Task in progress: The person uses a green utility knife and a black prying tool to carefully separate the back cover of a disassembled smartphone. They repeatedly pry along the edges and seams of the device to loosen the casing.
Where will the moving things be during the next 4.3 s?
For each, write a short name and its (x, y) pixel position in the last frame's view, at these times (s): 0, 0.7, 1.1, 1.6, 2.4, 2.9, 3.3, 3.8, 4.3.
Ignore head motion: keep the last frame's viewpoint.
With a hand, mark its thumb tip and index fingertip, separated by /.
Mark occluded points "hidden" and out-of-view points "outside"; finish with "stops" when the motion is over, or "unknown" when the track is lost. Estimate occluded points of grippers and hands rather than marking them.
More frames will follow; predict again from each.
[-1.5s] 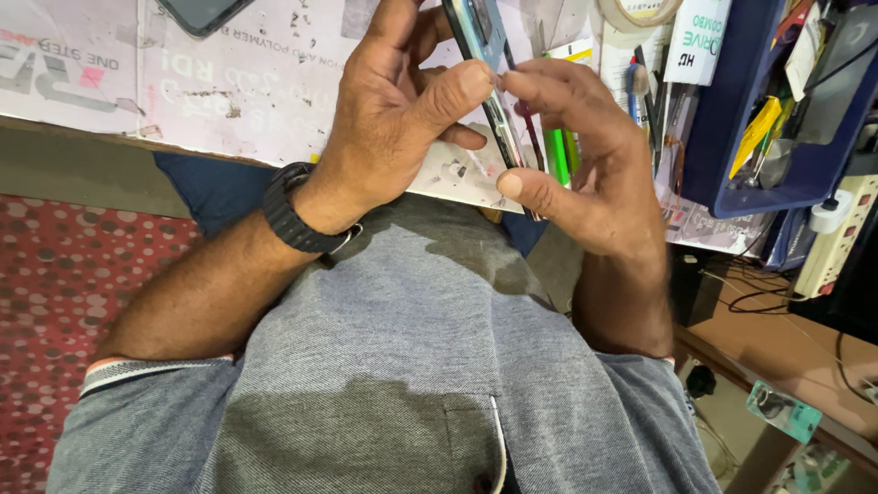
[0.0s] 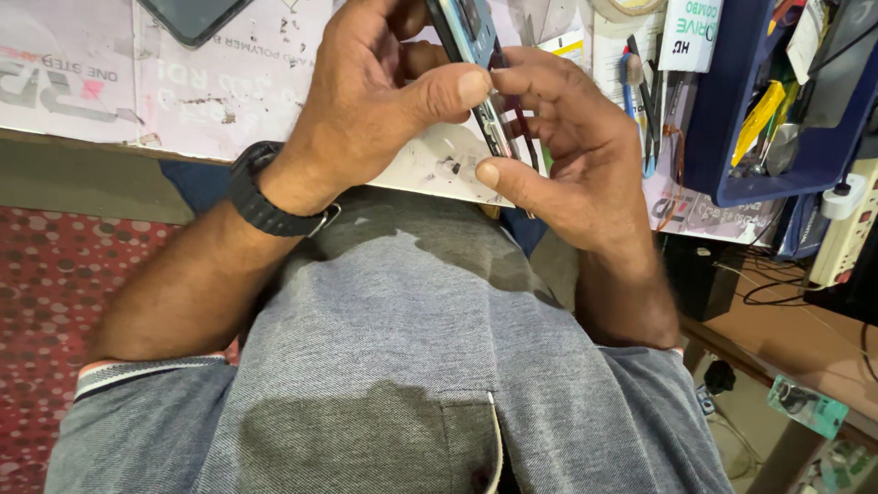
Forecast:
opened smartphone body: (477, 93) (487, 64) (484, 64) (478, 51) (478, 47) (482, 44) (480, 38) (466, 20) (473, 15)
phone back frame with blue camera plate: (494, 88) (529, 56) (526, 46) (519, 37) (506, 36) (505, 33) (548, 41) (593, 50) (558, 39)
left hand: (470, 92)/(453, 28) (496, 25)/outside (474, 34)/outside (469, 28)/outside (464, 11)/outside (463, 9)/outside (465, 8)/outside (450, 2)/outside (424, 14)/outside
right hand: (483, 168)/(502, 89) (501, 164)/(520, 74) (525, 147)/(551, 46) (516, 159)/(548, 46) (500, 146)/(522, 45) (501, 142)/(517, 47) (539, 126)/(554, 30) (551, 127)/(597, 31) (542, 147)/(596, 76)

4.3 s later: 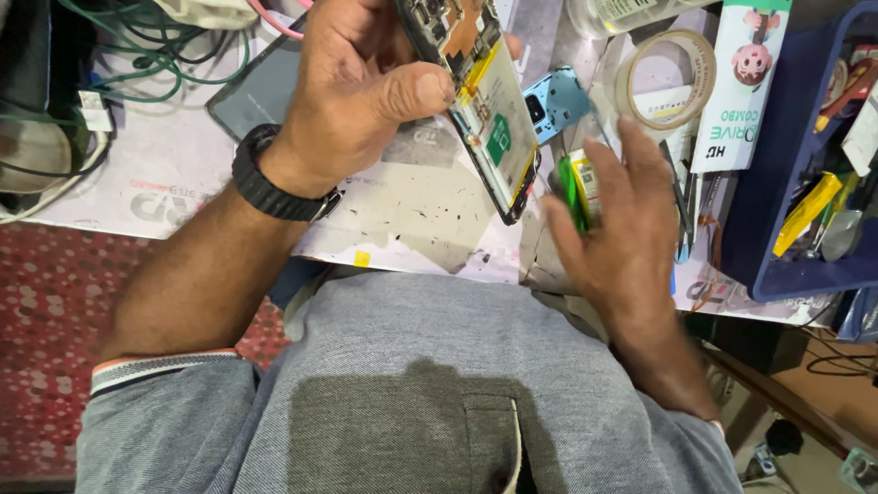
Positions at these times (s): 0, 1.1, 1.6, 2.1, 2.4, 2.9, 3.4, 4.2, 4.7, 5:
opened smartphone body: (475, 99) (491, 107) (494, 110) (496, 108) (498, 108) (493, 107) (503, 110) (495, 114) (483, 110) (499, 108)
left hand: (434, 100)/(457, 15) (475, 94)/(474, 40) (487, 90)/(483, 29) (485, 90)/(482, 17) (491, 87)/(485, 16) (498, 104)/(483, 39) (476, 109)/(484, 30) (487, 105)/(482, 35) (440, 81)/(433, 71) (469, 73)/(462, 39)
right hand: (548, 202)/(593, 142) (504, 146)/(536, 48) (507, 142)/(522, 55) (507, 137)/(518, 63) (508, 134)/(519, 61) (501, 141)/(526, 65) (505, 146)/(528, 71) (504, 164)/(525, 84) (572, 204)/(623, 144) (570, 190)/(620, 127)

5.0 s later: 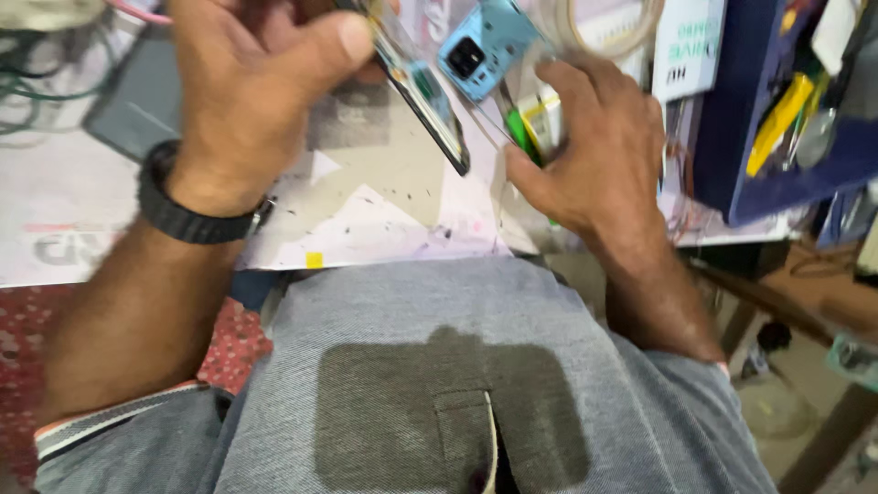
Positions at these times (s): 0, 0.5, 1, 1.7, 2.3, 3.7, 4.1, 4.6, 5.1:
opened smartphone body: (398, 69) (377, 52) (390, 64) (396, 58) (399, 61) (403, 68) (403, 70) (396, 75) (396, 77)
phone back frame with blue camera plate: (528, 107) (426, 52) (364, 50) (362, 49) (359, 53) (353, 66) (356, 67) (347, 73) (348, 77)
left hand: (351, 33)/outside (359, 41)/outside (369, 53)/outside (367, 44)/outside (368, 52)/outside (371, 56)/outside (373, 59)/outside (373, 58)/outside (366, 58)/outside
right hand: (513, 149)/(551, 72) (468, 161)/(497, 26) (430, 144)/(436, 18) (429, 137)/(424, 17) (429, 140)/(424, 25) (427, 156)/(424, 40) (426, 155)/(420, 36) (420, 163)/(409, 40) (422, 166)/(412, 33)

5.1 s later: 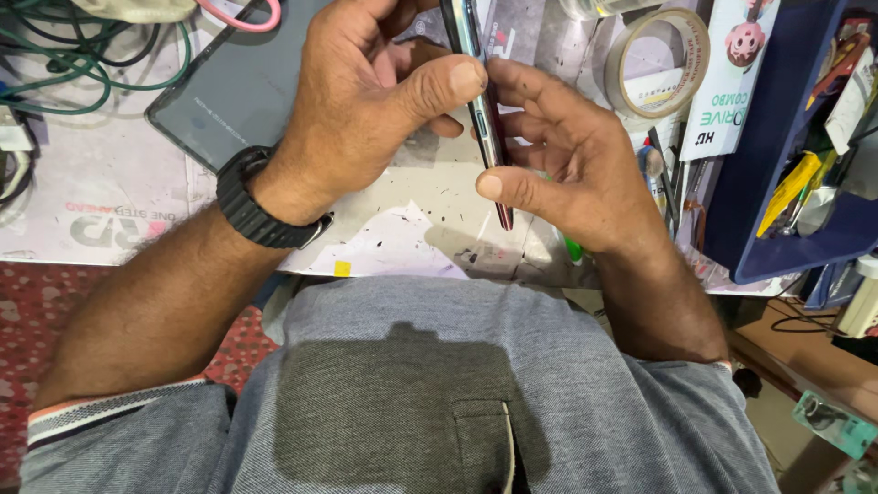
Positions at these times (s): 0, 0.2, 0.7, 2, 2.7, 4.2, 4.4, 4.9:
opened smartphone body: (476, 99) (475, 102) (473, 94) (472, 96) (475, 67) (489, 102) (491, 112) (486, 123)
phone back frame with blue camera plate: (486, 99) (484, 102) (484, 94) (483, 96) (484, 63) (500, 92) (498, 100) (496, 107)
left hand: (462, 80)/(458, 2) (465, 77)/(450, 24) (458, 49)/(452, 5) (446, 66)/(449, 15) (439, 25)/outside (443, 88)/(468, 66) (439, 96)/(461, 80) (455, 108)/(455, 92)
right hand: (486, 183)/(491, 61) (485, 186)/(491, 74) (483, 180)/(497, 64) (476, 180)/(497, 57) (473, 126)/(499, 74) (502, 143)/(519, 102) (511, 150)/(522, 107) (503, 149)/(512, 116)

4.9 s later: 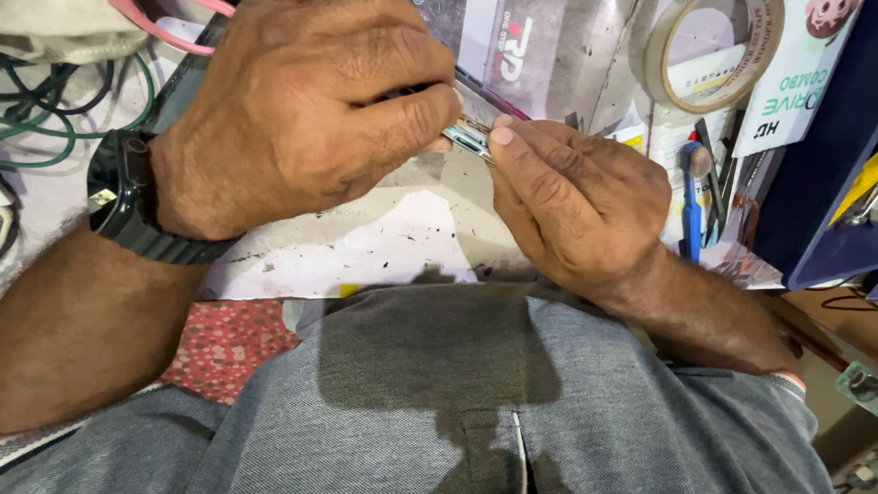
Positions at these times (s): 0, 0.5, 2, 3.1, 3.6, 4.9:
left hand: (433, 119)/(430, 103) (424, 126)/(435, 101) (415, 137)/(435, 117) (419, 129)/(436, 106) (415, 129)/(438, 106) (430, 124)/(441, 101)
right hand: (493, 157)/(497, 128) (478, 162)/(495, 124) (480, 160)/(492, 139) (482, 143)/(491, 130) (492, 153)/(498, 122) (474, 157)/(499, 131)

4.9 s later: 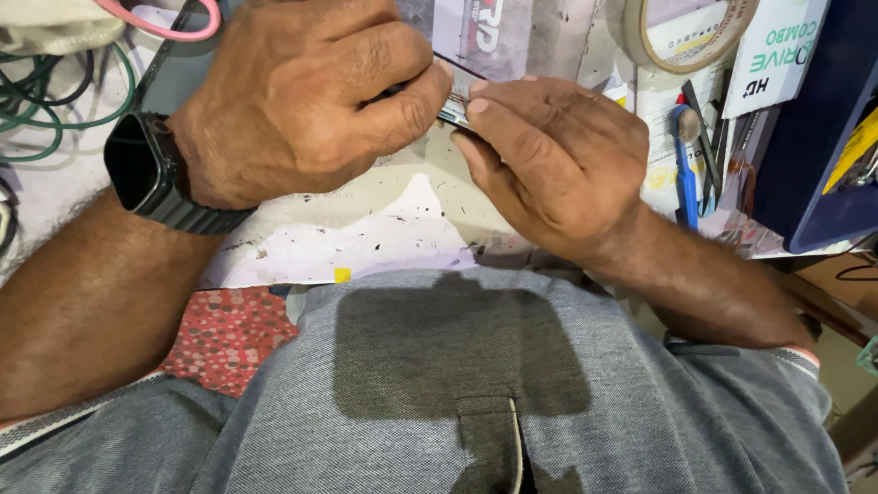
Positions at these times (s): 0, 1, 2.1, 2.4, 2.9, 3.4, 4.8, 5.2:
opened smartphone body: (454, 110) (442, 104) (436, 95) (440, 95) (439, 98) (446, 104) (444, 117) (442, 112)
phone back frame with blue camera plate: (461, 88) (451, 85) (444, 78) (448, 79) (447, 83) (452, 89) (451, 93) (449, 98)
left hand: (414, 106)/(423, 80) (384, 99)/(396, 81) (401, 96)/(397, 85) (396, 94)/(396, 82) (401, 95)/(398, 84) (391, 90)/(401, 86) (416, 141)/(419, 103) (415, 119)/(416, 88)
right hand: (463, 138)/(485, 109) (468, 131)/(482, 113) (457, 129)/(442, 105) (468, 123)/(451, 105) (471, 126)/(445, 106) (467, 131)/(479, 96) (476, 138)/(470, 121) (459, 138)/(476, 105)

